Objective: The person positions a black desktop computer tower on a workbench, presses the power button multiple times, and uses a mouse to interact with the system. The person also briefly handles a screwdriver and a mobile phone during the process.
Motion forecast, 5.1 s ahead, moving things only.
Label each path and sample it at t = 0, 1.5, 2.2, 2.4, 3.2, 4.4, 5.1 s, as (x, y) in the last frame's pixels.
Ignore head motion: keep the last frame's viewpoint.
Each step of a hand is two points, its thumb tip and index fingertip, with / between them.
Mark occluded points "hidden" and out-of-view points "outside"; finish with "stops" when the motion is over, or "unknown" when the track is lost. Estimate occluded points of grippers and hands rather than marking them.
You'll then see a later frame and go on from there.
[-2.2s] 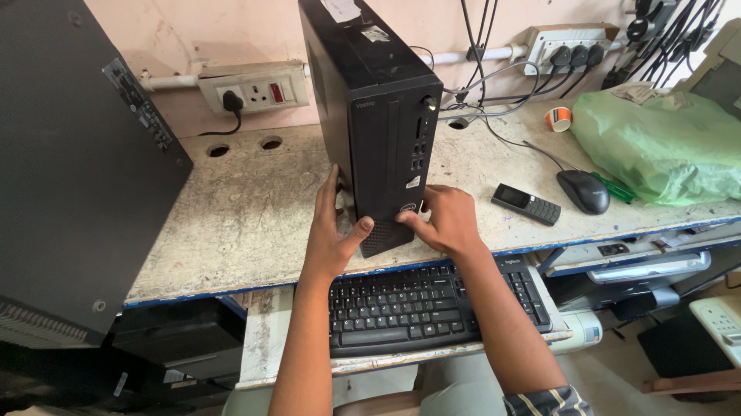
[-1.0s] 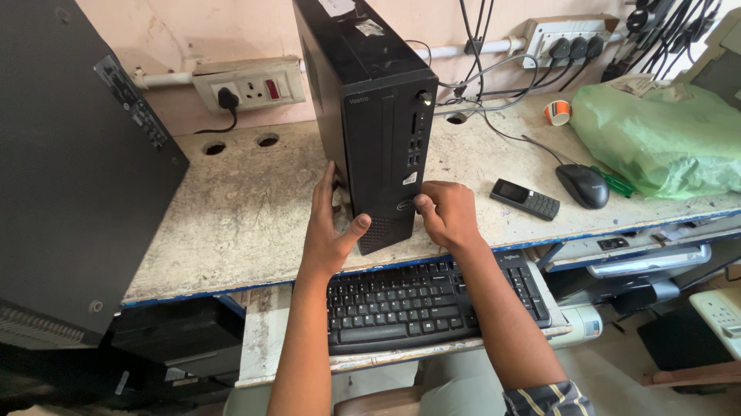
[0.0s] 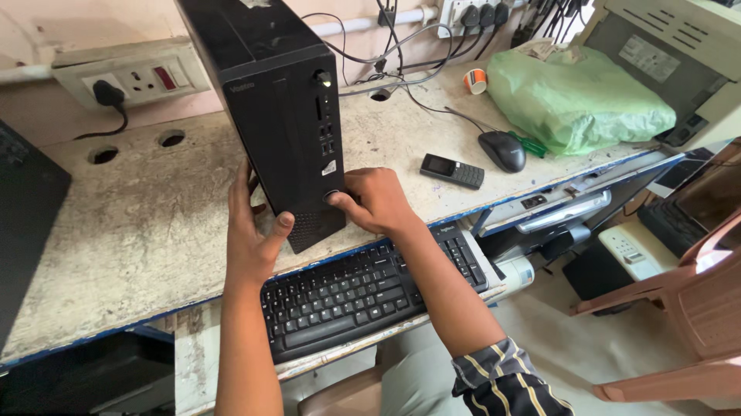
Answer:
black keypad mobile phone: (452, 171) (452, 171) (452, 171) (452, 171) (452, 171) (436, 170) (355, 252)
left hand: (293, 215)/(247, 156) (291, 216)/(240, 161) (289, 221)/(239, 161) (292, 219)/(240, 162) (292, 221)/(239, 162) (294, 221)/(240, 163) (361, 257)/(329, 246)
right hand: (327, 199)/(351, 199) (328, 199)/(347, 199) (326, 199)/(349, 200) (327, 199)/(349, 201) (328, 200)/(356, 202) (416, 174)/(419, 149) (383, 253)/(381, 221)

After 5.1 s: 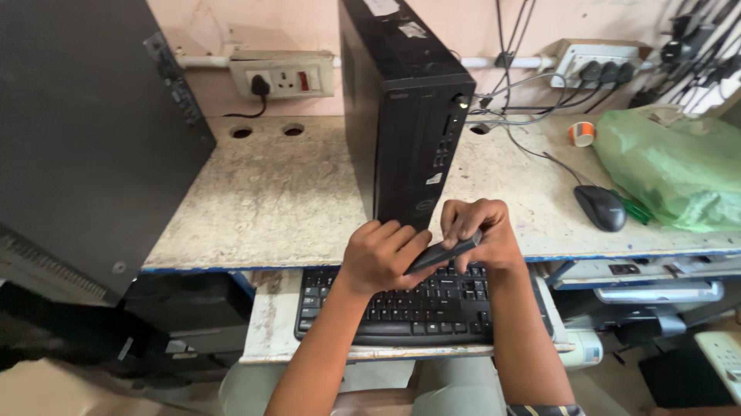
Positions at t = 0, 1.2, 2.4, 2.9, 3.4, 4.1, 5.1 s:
black keypad mobile phone: (443, 252) hidden (167, 209) stops
left hand: (443, 261)/(416, 244) (193, 199)/(170, 169) (357, 167)/(343, 132) (365, 181)/(349, 135) stops
right hand: (464, 263)/(469, 235) (436, 201)/(439, 201) (438, 206)/(438, 199) stops

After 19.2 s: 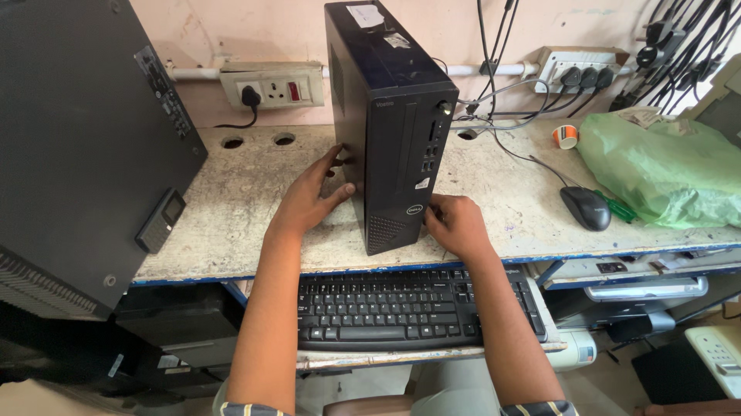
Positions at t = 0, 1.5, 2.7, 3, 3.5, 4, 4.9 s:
left hand: (359, 189)/(338, 144) (358, 189)/(338, 144) (345, 181)/(334, 145) (307, 182)/(313, 174) (307, 179)/(315, 177) (320, 168)/(321, 159) (419, 270)/(407, 206)
right hand: (427, 211)/(423, 203) (427, 212)/(423, 202) (453, 213)/(441, 213) (447, 213)/(434, 211) (444, 213)/(432, 209) (437, 197)/(435, 186) (358, 285)/(366, 269)

